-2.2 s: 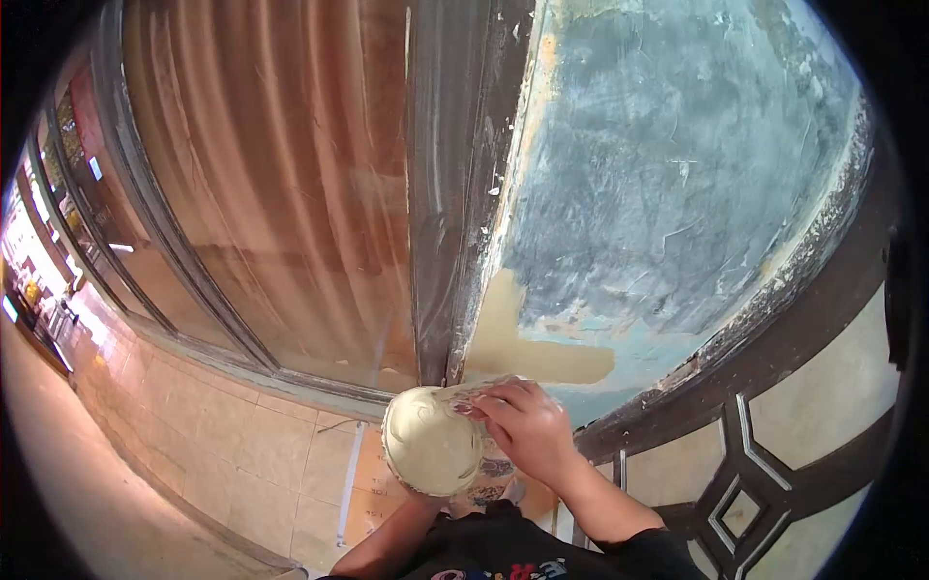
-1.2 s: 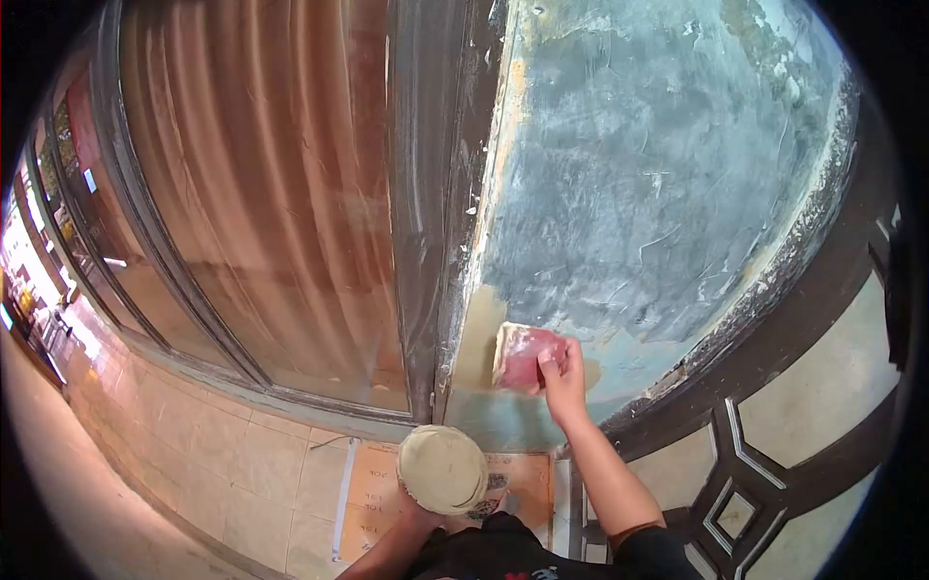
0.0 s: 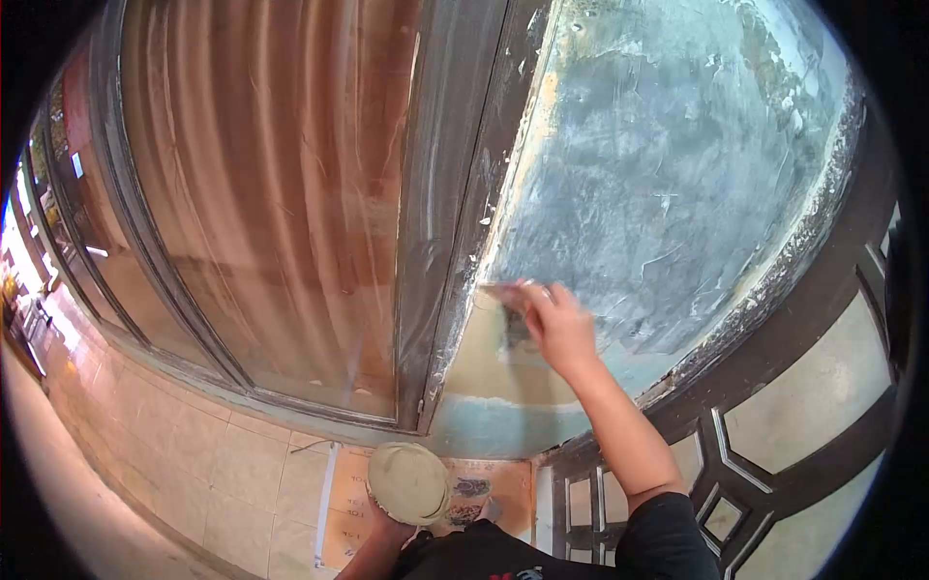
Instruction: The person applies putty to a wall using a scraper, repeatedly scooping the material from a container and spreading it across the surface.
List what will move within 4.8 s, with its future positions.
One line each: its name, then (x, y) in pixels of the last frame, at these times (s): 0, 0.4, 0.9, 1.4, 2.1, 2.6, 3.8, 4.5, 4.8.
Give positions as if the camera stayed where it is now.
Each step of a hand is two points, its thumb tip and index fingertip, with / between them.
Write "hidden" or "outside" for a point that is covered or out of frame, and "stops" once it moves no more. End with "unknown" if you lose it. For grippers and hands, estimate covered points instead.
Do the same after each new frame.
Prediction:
red plastic putty scraper: (505, 293) (494, 311) (494, 320) (489, 324) (501, 322) (493, 330) (515, 291) (500, 373) (538, 328)
left hand: (370, 480)/(401, 461) (369, 480)/(397, 462) (368, 485)/(396, 461) (366, 478)/(398, 457) (363, 477)/(393, 459) (369, 475)/(393, 456) (414, 493)/(393, 459) stops
right hand: (533, 318)/(522, 289) (524, 330)/(508, 304) (525, 339)/(511, 312) (510, 348)/(494, 320) (527, 335)/(523, 318) (518, 335)/(515, 326) (536, 316)/(534, 304) (513, 379)/(517, 373) (550, 331)/(557, 332)

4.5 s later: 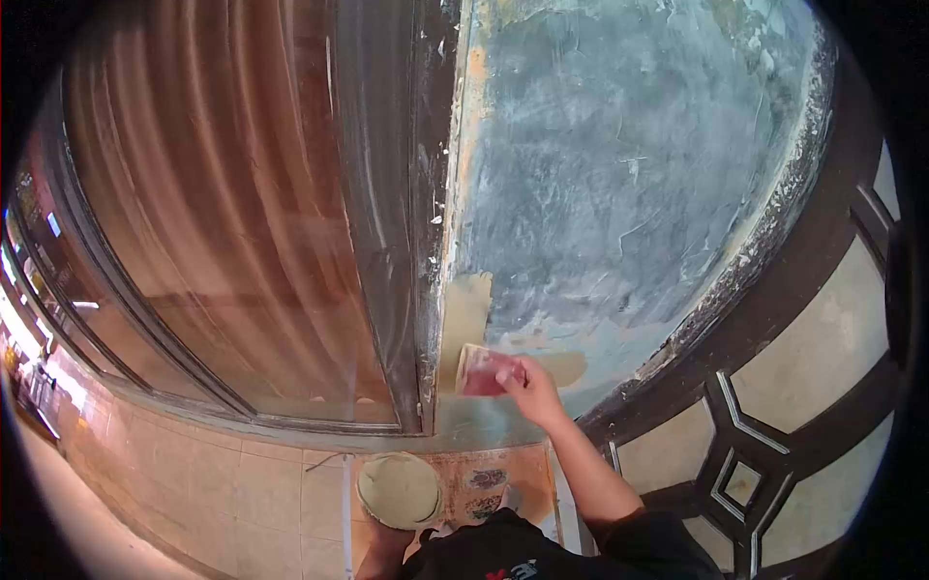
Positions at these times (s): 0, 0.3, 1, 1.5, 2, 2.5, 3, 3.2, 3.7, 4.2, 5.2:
round tub of cream putty: (399, 490) (404, 491) (403, 490) (400, 495) (402, 498) (402, 501) (397, 507) (402, 508) (439, 498) (503, 473) (565, 464)
red plastic putty scraper: (485, 371) (517, 320) (493, 374) (464, 346) (438, 347) (445, 367) (464, 408) (465, 412) (571, 396) (566, 426) (624, 402)
left hand: (415, 503)/(387, 473) (418, 503)/(389, 474) (434, 507)/(396, 468) (382, 497)/(393, 476) (385, 495)/(393, 476) (394, 506)/(399, 480) (371, 507)/(386, 488) (388, 510)/(396, 490) (420, 492)/(431, 473) (482, 465)/(501, 447) (537, 464)/(552, 438)
right hand: (499, 376)/(503, 368) (530, 322)/(538, 320) (512, 376)/(515, 366) (476, 354)/(469, 352) (462, 356)/(452, 354) (464, 378)/(454, 376) (474, 408)/(468, 408) (477, 415)/(474, 416) (579, 393)/(579, 398) (585, 422)/(581, 421) (633, 424)/(635, 415)

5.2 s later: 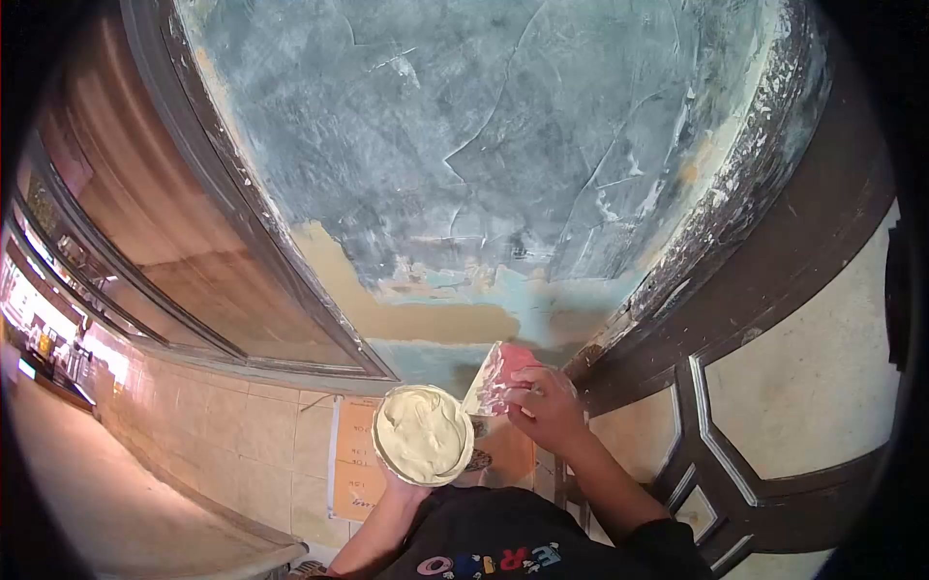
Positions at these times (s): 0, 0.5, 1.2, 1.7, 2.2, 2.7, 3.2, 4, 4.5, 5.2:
round tub of cream putty: (422, 435) (434, 437) (450, 438) (414, 444) (379, 439) (372, 438) (377, 435) (371, 436) (377, 439) (376, 443)
red plastic putty scraper: (501, 378) (485, 363) (476, 365) (517, 398) (477, 332) (486, 349) (480, 345) (488, 348) (485, 347) (491, 359)
right hand: (513, 409)/(511, 398) (502, 401)/(495, 397) (496, 387)/(497, 375) (528, 398)/(528, 398) (492, 334)/(489, 340) (499, 348)/(493, 354) (494, 342)/(487, 348) (500, 350)/(494, 356) (499, 349)/(496, 355) (500, 358)/(497, 368)

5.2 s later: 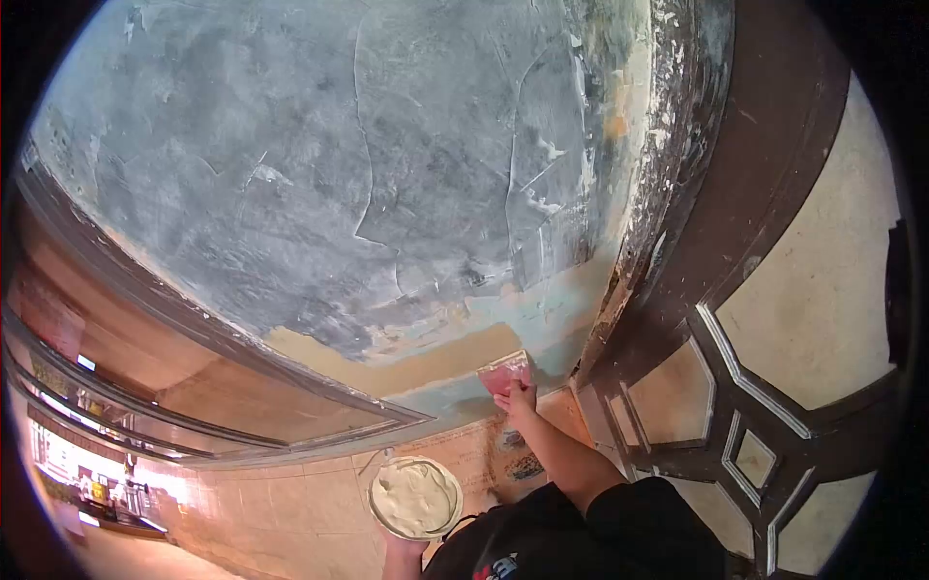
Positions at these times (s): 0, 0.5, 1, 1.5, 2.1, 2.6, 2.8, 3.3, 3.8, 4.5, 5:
round tub of cream putty: (415, 497) (415, 501) (405, 514) (397, 514) (382, 513) (385, 513) (386, 513) (383, 509) (375, 510) (383, 504) (384, 510)
red plastic putty scraper: (505, 374) (485, 348) (492, 377) (486, 367) (480, 357) (510, 381) (494, 398) (462, 376) (443, 381) (519, 420) (458, 368)
left hand: (373, 495)/(402, 471) (374, 501)/(400, 478) (364, 515)/(390, 493) (357, 515)/(385, 494) (343, 514)/(369, 494) unknown
right hand: (513, 371)/(514, 380) (498, 348)/(499, 351) (503, 375)/(503, 378) (493, 365)/(497, 370) (492, 361)/(491, 362) (516, 383)/(517, 386) (502, 396)/(503, 397) (471, 374)/(475, 375) (450, 382)/(462, 382) (527, 416)/(529, 415) (463, 369)/(469, 368)

